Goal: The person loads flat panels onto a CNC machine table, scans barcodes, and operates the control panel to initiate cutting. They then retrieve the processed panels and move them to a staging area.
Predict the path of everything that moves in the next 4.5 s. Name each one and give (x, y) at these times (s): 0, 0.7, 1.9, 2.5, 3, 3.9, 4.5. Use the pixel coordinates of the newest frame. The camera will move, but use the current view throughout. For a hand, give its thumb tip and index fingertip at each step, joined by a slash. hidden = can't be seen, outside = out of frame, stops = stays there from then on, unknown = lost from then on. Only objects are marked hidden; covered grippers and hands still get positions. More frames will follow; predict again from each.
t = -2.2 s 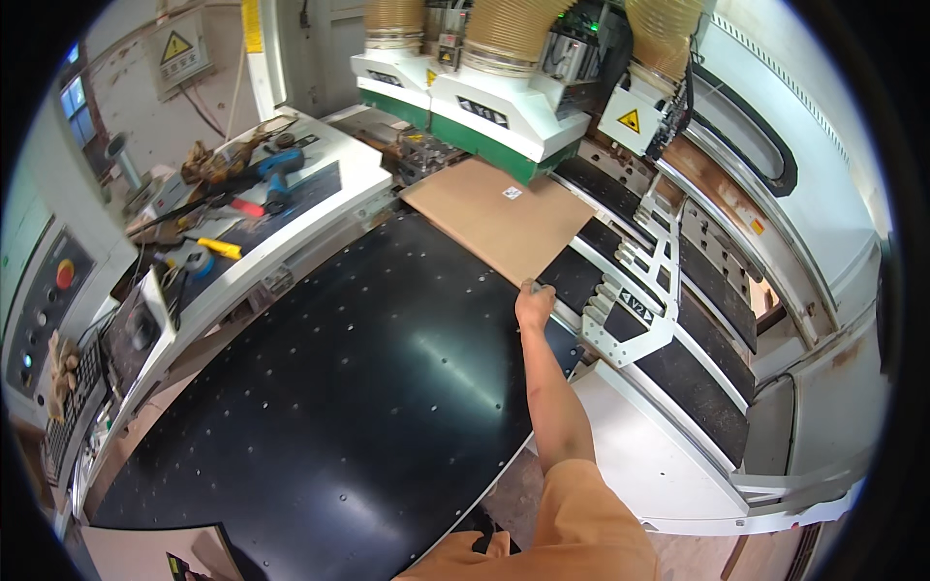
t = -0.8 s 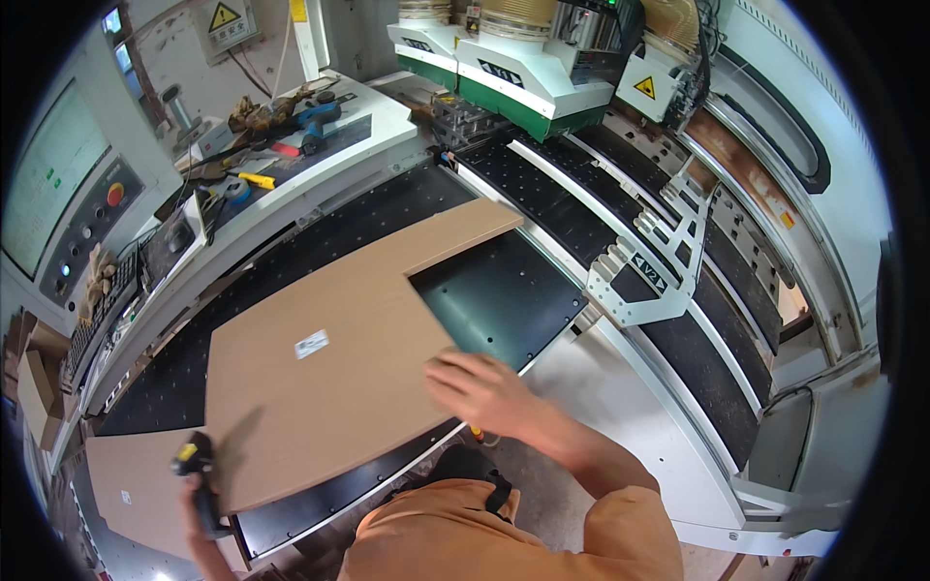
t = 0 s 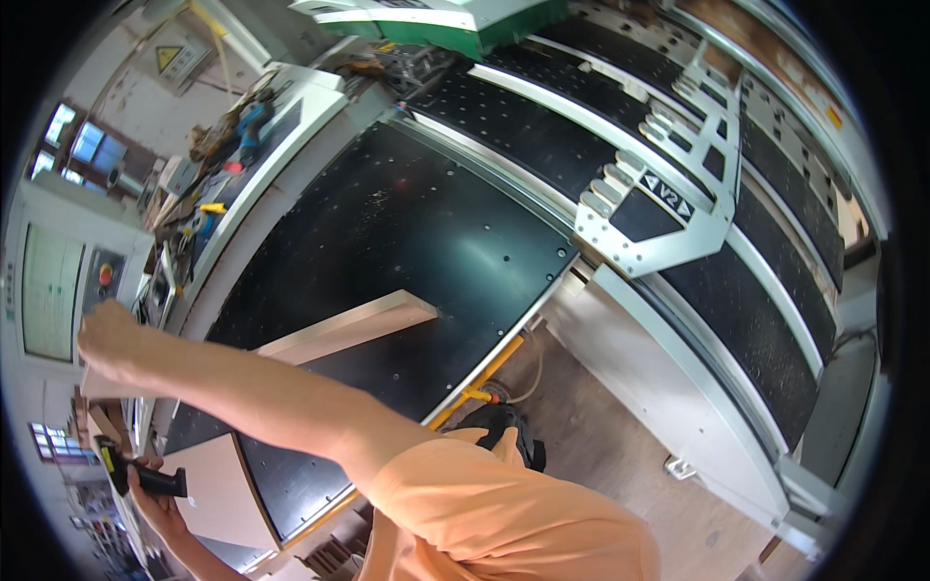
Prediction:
L-shaped wooden panel: (283, 349) (196, 333) (207, 330) (194, 337) (184, 401) (359, 404) (361, 410)
handheld barcode scanner: (128, 471) (220, 488) (273, 460) (276, 461) (227, 517) (369, 539) (377, 535)
left hand: (128, 466)/(143, 458) (219, 484)/(232, 481) (282, 466)/(291, 462) (285, 469)/(291, 455) (236, 526)/(243, 509) (372, 534)/(386, 534) (384, 530)/(392, 530)
right hand: (104, 356)/(106, 354) (161, 236)/(169, 193) (179, 230)/(170, 191) (168, 251)/(159, 211) (224, 409)/(173, 383) (510, 438)/(482, 434) (482, 419)/(468, 404)

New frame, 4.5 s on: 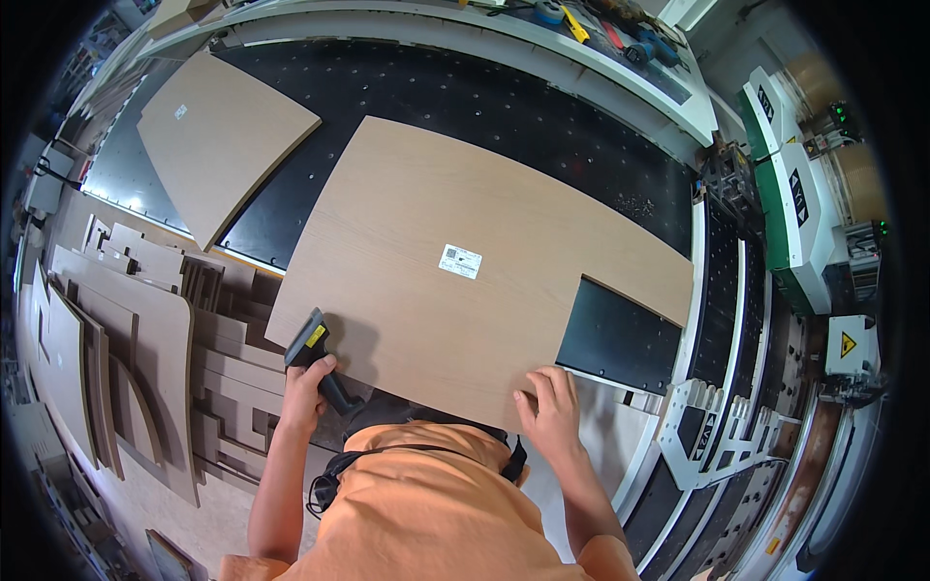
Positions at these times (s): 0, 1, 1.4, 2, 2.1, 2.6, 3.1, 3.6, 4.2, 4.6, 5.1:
L-shaped wooden panel: (458, 269) (460, 267) (461, 269) (462, 261) (458, 261) (471, 252) (464, 233) (485, 221) (483, 214) (455, 177) (462, 148)
handheld barcode scanner: (314, 353) (314, 352) (313, 352) (326, 345) (336, 337) (353, 330) (343, 304) (379, 256) (394, 256) (455, 234) hidden
left hand: (330, 359)/(329, 364) (329, 358)/(331, 362) (331, 360)/(328, 355) (348, 356)/(348, 340) (356, 354)/(355, 338) (364, 346)/(365, 338) (363, 319)/(361, 317) (397, 270)/(387, 272) (405, 276)/(390, 283) (453, 256)/(447, 262) (445, 268)/(457, 266)
right hand: (521, 394)/(533, 377) (521, 387)/(532, 372) (521, 386)/(531, 372) (530, 378)/(540, 367) (532, 373)/(541, 362) (576, 309)/(588, 293) (657, 263)/(669, 257) (654, 341)/(671, 336) (626, 244)/(645, 232) outside outside

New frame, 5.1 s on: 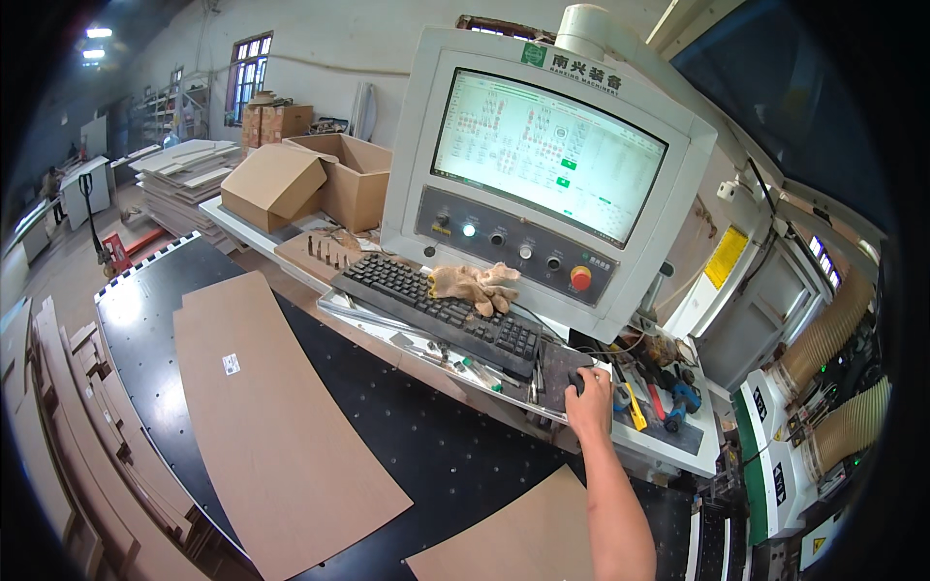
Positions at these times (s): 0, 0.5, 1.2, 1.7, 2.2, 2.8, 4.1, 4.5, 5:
L-shaped wooden panel: (535, 540) (533, 540) (536, 551) (532, 551) (534, 552) (533, 553) outside outside outside
right hand: (574, 388)/(583, 371) (571, 385)/(578, 371) (566, 386)/(577, 369) (567, 386)/(576, 370) (571, 386)/(579, 372) (571, 387)/(579, 372) outside outside outside

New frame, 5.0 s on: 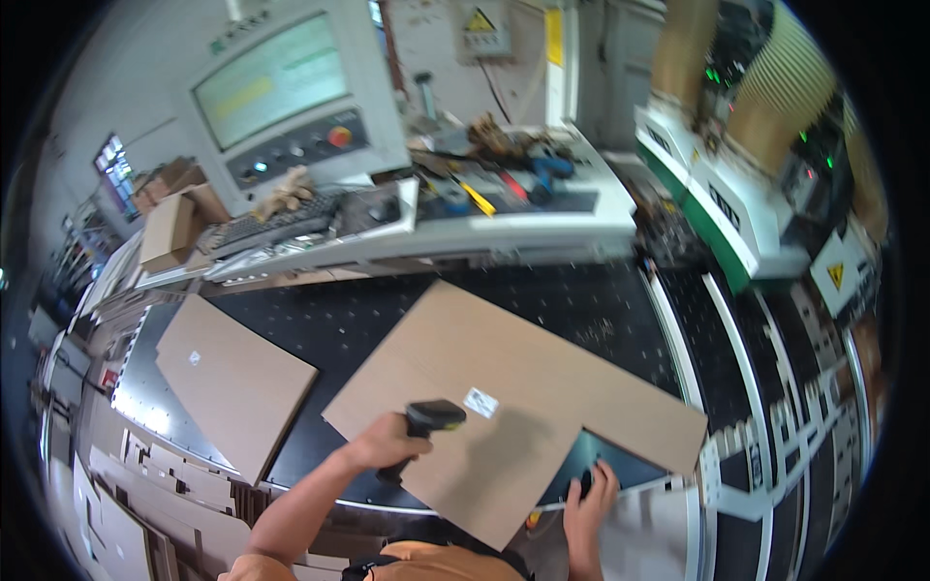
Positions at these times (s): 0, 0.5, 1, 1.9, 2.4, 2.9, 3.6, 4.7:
L-shaped wooden panel: (487, 399) (481, 394) (523, 405) (426, 360) (494, 400) (515, 384) (534, 380) (488, 382)
handheld barcode scanner: (427, 423) (402, 423) (413, 451) (165, 368) (271, 440) (327, 384) (350, 397) (374, 428)
left hand: (427, 446)/(421, 446) (407, 443)/(401, 444) (418, 467)/(426, 473) (166, 379)/(185, 375) (273, 447)/(281, 449) (333, 397)/(332, 400) (351, 417)/(345, 410) (373, 450)/(364, 440)
right hand: (575, 486)/(590, 473) (509, 524)/(512, 507) (613, 543)/(608, 542) (483, 527)/(497, 506) (533, 530)/(544, 500) (524, 515)/(538, 489) (510, 497)/(528, 469) (528, 498)/(540, 468)

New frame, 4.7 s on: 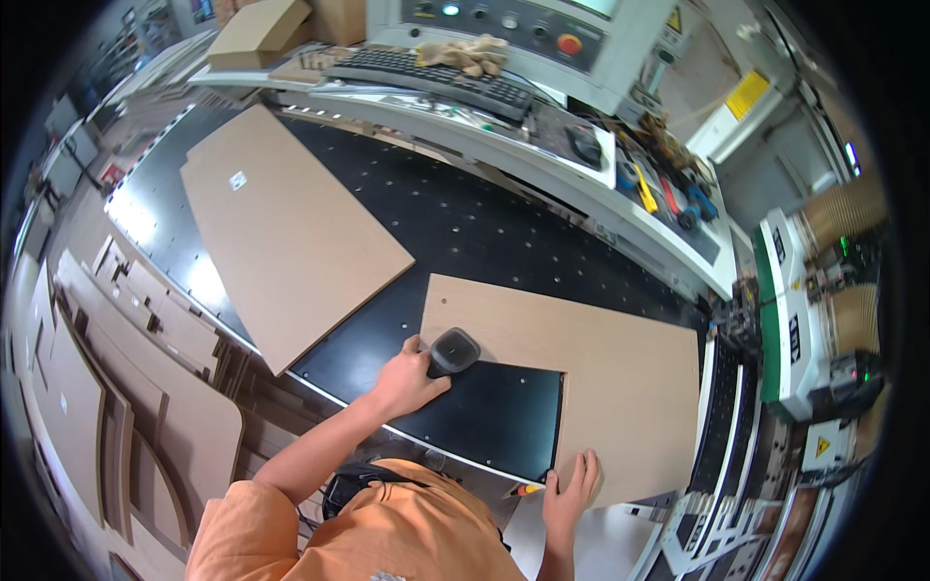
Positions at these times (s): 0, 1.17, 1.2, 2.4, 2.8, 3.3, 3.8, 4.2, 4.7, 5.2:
L-shaped wooden panel: (603, 370) (615, 389) (614, 390) (547, 511) outside hidden outside outside outside outside
handheld barcode scanner: (452, 354) (423, 323) (421, 325) outside outside hidden hidden outside outside outside
left hand: (444, 380)/(430, 360) (423, 347)/(415, 332) (420, 348)/(411, 336) outside/(361, 571) outside unknown
right hand: (556, 478)/(581, 457) (536, 476)/(575, 456) (534, 478)/(574, 457) (548, 553)/(571, 533) (600, 568)/(612, 548) outside outside outside outside outside

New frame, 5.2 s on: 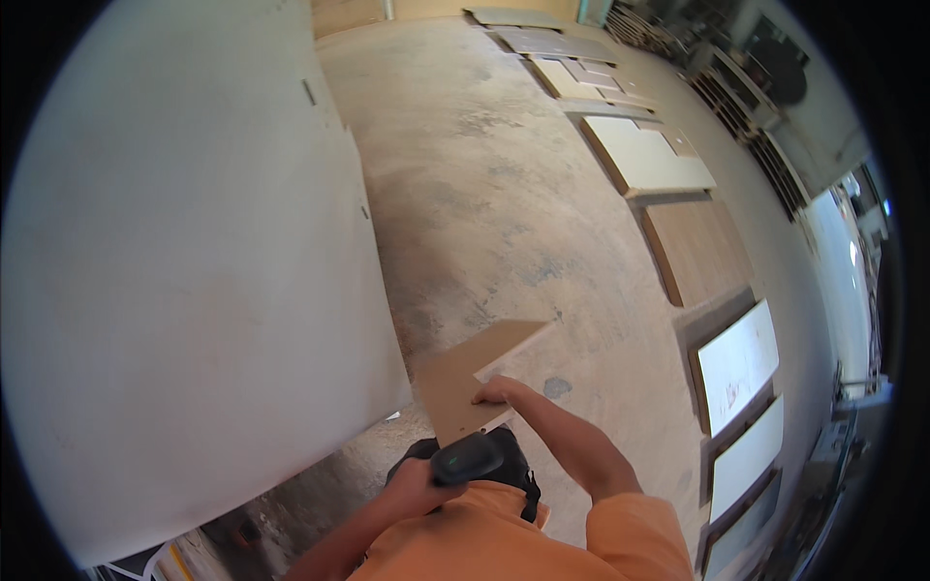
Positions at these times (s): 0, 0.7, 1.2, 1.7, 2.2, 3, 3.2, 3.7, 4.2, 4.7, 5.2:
L-shaped wooden panel: (458, 378) (412, 336) (393, 347) hidden hidden hidden hidden hidden hidden hidden hidden
handheld barcode scanner: (465, 460) (437, 514) (402, 536) (307, 554) outside outside outside outside outside (167, 580) outside
yellow air blow gun: (158, 518) (158, 518) (158, 518) (158, 518) (158, 518) (119, 495) (104, 510) (103, 489) (93, 472) (126, 481) hidden
left hand: (462, 486)/(453, 478) (455, 538)/(430, 537) (418, 552)/(402, 552) (328, 568)/(314, 560) outside outside outside outside outside (166, 580)/(170, 577) outside
right hand: (471, 405)/(483, 397) (402, 351)/(410, 355) (407, 374)/(403, 378) (433, 416)/(437, 411) (227, 471)/(231, 467) (136, 452)/(143, 455) (126, 476)/(134, 477) (127, 455)/(133, 450) (116, 435)/(125, 436) (146, 456)/(151, 450) (80, 494)/(76, 490)

